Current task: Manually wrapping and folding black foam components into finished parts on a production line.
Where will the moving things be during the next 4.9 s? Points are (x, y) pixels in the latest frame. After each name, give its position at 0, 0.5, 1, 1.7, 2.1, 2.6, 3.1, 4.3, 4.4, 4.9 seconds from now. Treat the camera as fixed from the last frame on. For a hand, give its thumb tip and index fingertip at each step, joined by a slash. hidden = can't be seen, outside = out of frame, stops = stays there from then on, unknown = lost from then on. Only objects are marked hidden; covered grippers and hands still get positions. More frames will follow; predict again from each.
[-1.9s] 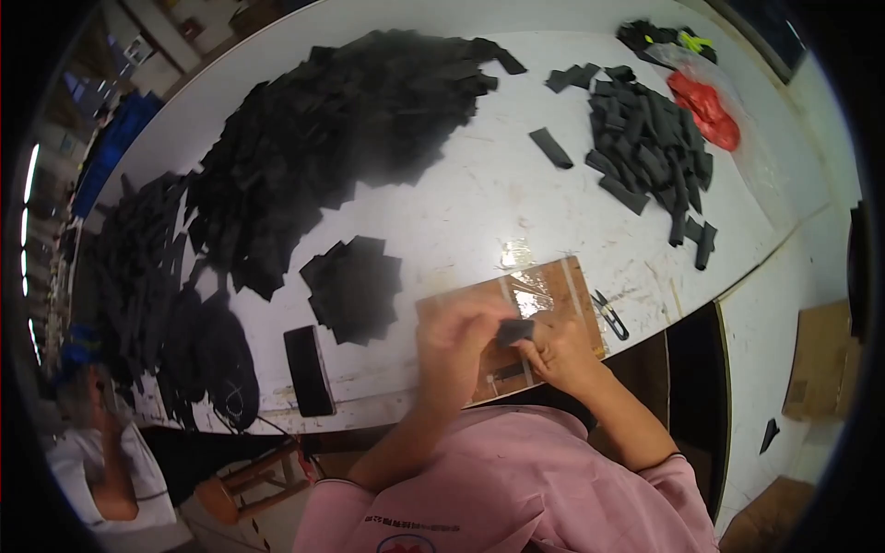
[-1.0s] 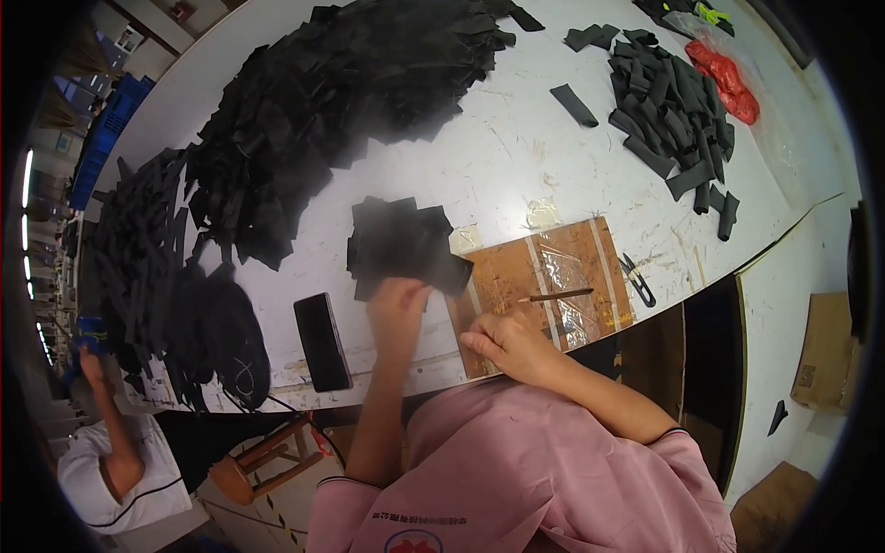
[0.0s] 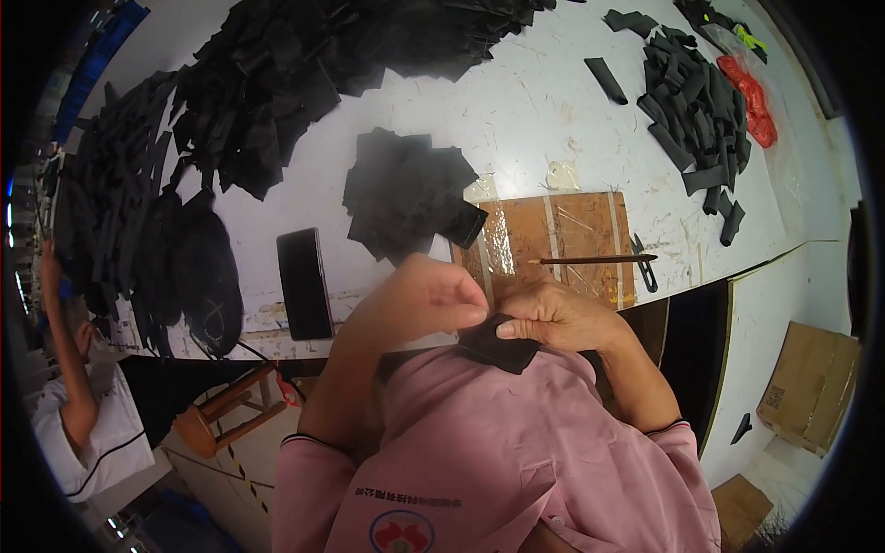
black foam sleeve piece: (499, 346) (502, 357) (485, 298) (488, 257) (489, 258) (549, 275) (543, 296) (578, 227) (575, 253) (574, 265)
left hand: (479, 316)/(481, 313) (464, 342)/(470, 341) (482, 305)/(484, 301) (478, 297)/(475, 270) (483, 295)/(480, 268) (517, 317)/(517, 284) (523, 310)/(521, 298) (558, 209)/(572, 193) (553, 236)/(568, 217) (563, 257)/(562, 227)
right hand: (499, 335)/(519, 335) (487, 344)/(507, 341) (488, 301)/(494, 287) (494, 297)/(494, 291) (511, 284)/(513, 299) (544, 301)/(537, 292) (544, 310)/(547, 310) (608, 226)/(596, 248) (599, 242)/(588, 262) (582, 241)/(573, 257)

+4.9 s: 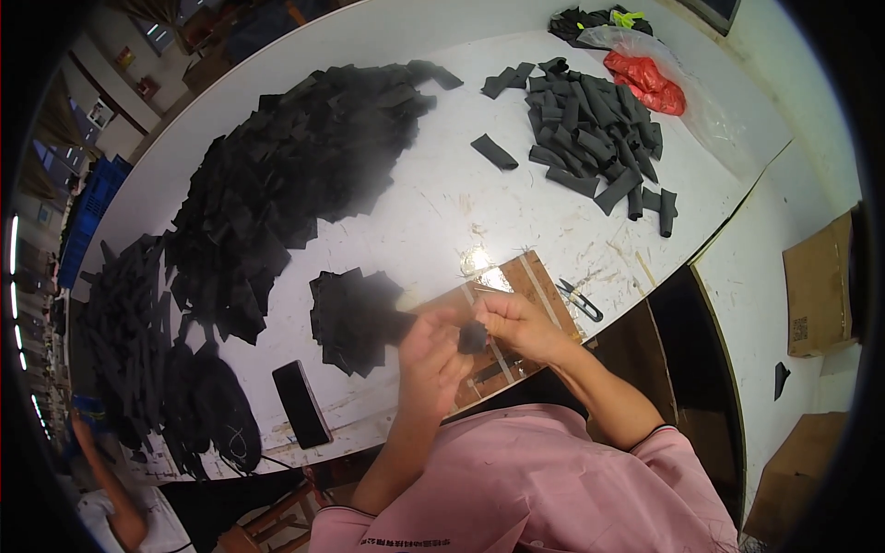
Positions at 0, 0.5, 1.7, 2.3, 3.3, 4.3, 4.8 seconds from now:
black foam sleeve piece: (472, 337) (467, 329) (475, 331) (494, 332) (473, 331) hidden hidden
black foam sleeve piece: hidden hidden hidden hidden hidden (425, 380) (460, 400)
left hand: (453, 336)/(450, 313) (453, 335)/(457, 325) (462, 327)/(470, 314) (496, 340)/(504, 327) (449, 325)/(456, 318) (411, 396)/(410, 383) (440, 389)/(444, 386)
right hand: (474, 316)/(475, 331) (476, 343)/(488, 318) (476, 342)/(489, 328) (481, 348)/(489, 341) (486, 344)/(497, 336) (435, 376)/(431, 359) (466, 383)/(465, 379)

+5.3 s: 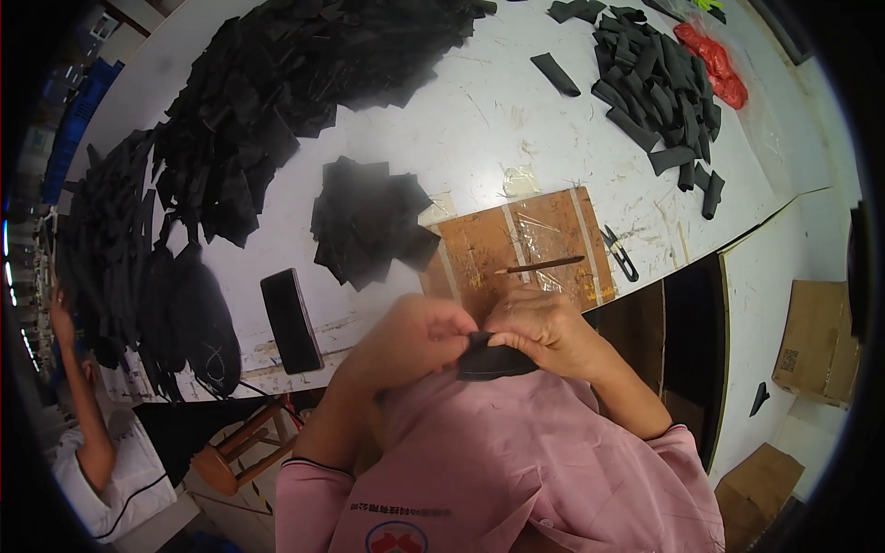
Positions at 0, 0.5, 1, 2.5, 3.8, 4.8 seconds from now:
black foam sleeve piece: (494, 359) (459, 322) (457, 292) (528, 266) (532, 262) (548, 270)
left hand: (467, 346)/(470, 344) (449, 325)/(448, 323) (441, 303)/(435, 280) (501, 243)/(527, 221) (526, 262)/(533, 250) (558, 274)/(560, 258)
right hand: (494, 344)/(494, 332) (465, 334)/(467, 311) (472, 307)/(472, 312) (549, 238)/(538, 261) (541, 293)/(558, 255) (529, 277)/(536, 269)

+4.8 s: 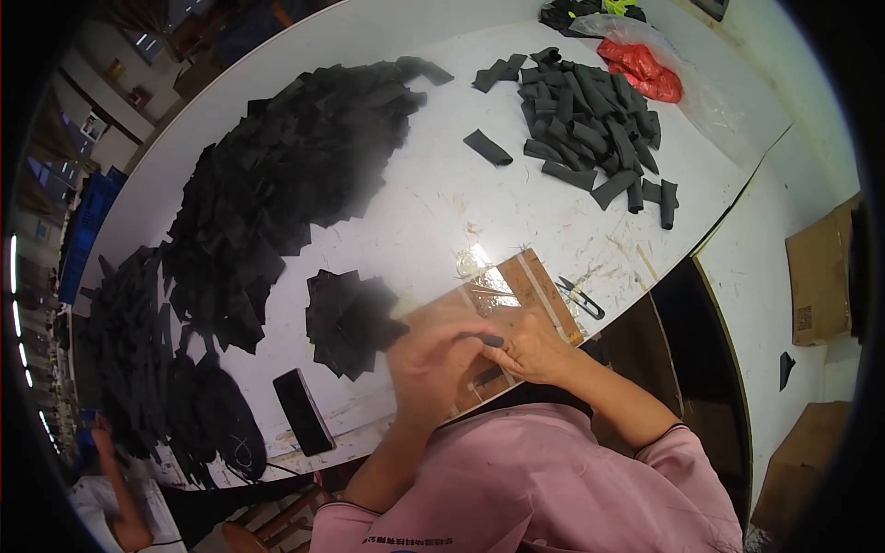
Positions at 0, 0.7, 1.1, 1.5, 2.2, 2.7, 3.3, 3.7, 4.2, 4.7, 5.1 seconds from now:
black foam sleeve piece: (487, 340) (597, 132) hidden hidden hidden hidden hidden hidden hidden hidden hidden
black foam sleeve piece: hidden hidden hidden hidden (368, 348) (412, 355) (419, 358) (460, 386) (481, 426) (470, 332) (477, 350)
left hand: (484, 344)/(484, 330) (389, 312)/(394, 306) (323, 319)/(315, 315) (335, 355)/(335, 333) (363, 369)/(362, 364) (416, 375)/(406, 368) (427, 389)/(416, 367) (457, 400)/(449, 387) (471, 408)/(460, 365) (447, 327)/(456, 299) (458, 354)/(456, 324)
right hand: (478, 348)/(487, 339) (585, 166)/(534, 213) (466, 388)/(477, 403) (442, 396)/(464, 406) (417, 401)/(429, 392) (444, 377)/(443, 370) (448, 369)/(452, 381) (472, 387)/(477, 387) (490, 402)/(499, 398) (486, 314)/(483, 333) (470, 322)/(477, 338)

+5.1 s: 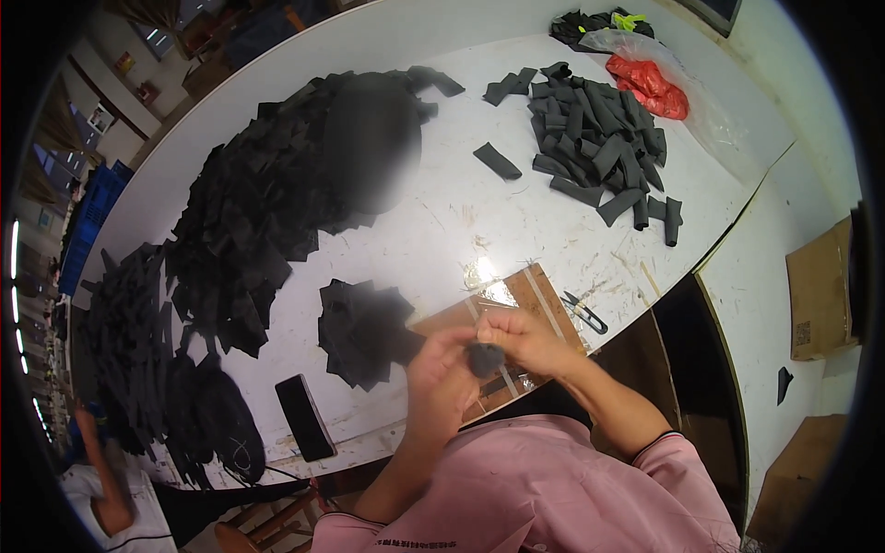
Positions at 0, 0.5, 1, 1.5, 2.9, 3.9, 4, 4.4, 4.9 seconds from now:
black foam sleeve piece: (484, 359) (465, 356) (499, 345) (483, 350) hidden hidden hidden hidden hidden
black foam sleeve piece: hidden hidden hidden hidden (362, 316) (473, 412) (474, 414) (473, 422) (461, 405)
left hand: (466, 363)/(464, 334) (452, 353)/(454, 343) (504, 356)/(500, 343) (462, 355)/(465, 341) (351, 343)/(344, 340) (449, 405)/(454, 400) (448, 408)/(454, 404) (451, 422)/(453, 416) (444, 410)/(444, 411)
right hand: (477, 333)/(483, 348) (479, 365)/(489, 335) (490, 366)/(491, 358) (484, 357)/(499, 349) (453, 400)/(469, 408) (484, 396)/(485, 391) (483, 398)/(484, 394) (476, 400)/(479, 396) (451, 431)/(457, 397)

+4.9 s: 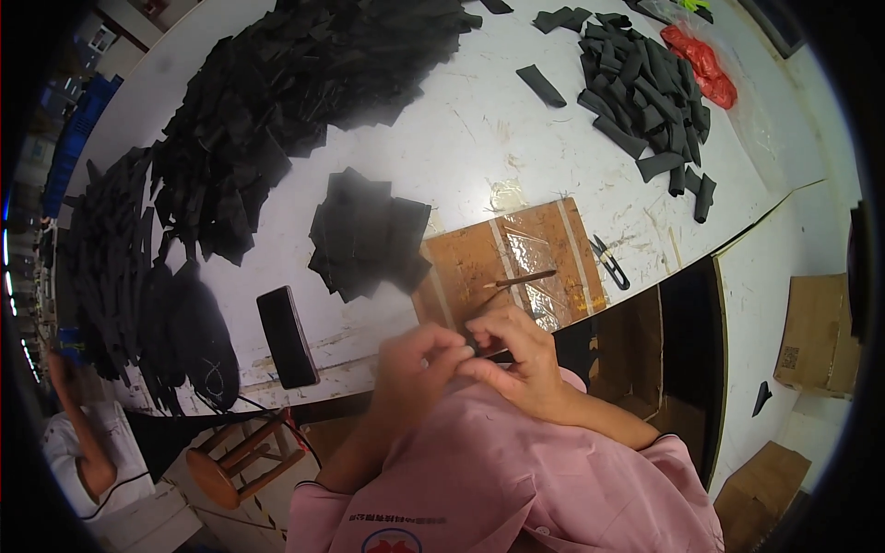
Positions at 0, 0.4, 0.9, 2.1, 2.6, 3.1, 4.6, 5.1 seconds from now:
black foam sleeve piece: (478, 341) (474, 297) (476, 298) (513, 328) (540, 347) (528, 288) (522, 280) (546, 294)
left hand: (457, 345)/(456, 346) (459, 324)/(458, 319) (444, 320)/(438, 297) (502, 328)/(476, 299) (529, 341)/(530, 317) (498, 273)/(529, 239) (504, 280)/(509, 268) (551, 304)/(554, 283)
right hand: (465, 372)/(477, 332) (478, 331)/(478, 317) (481, 318)/(476, 324) (536, 324)/(541, 324) (554, 326)/(566, 322) (555, 244)/(549, 267) (520, 299)/(532, 256) (521, 293)/(527, 281)

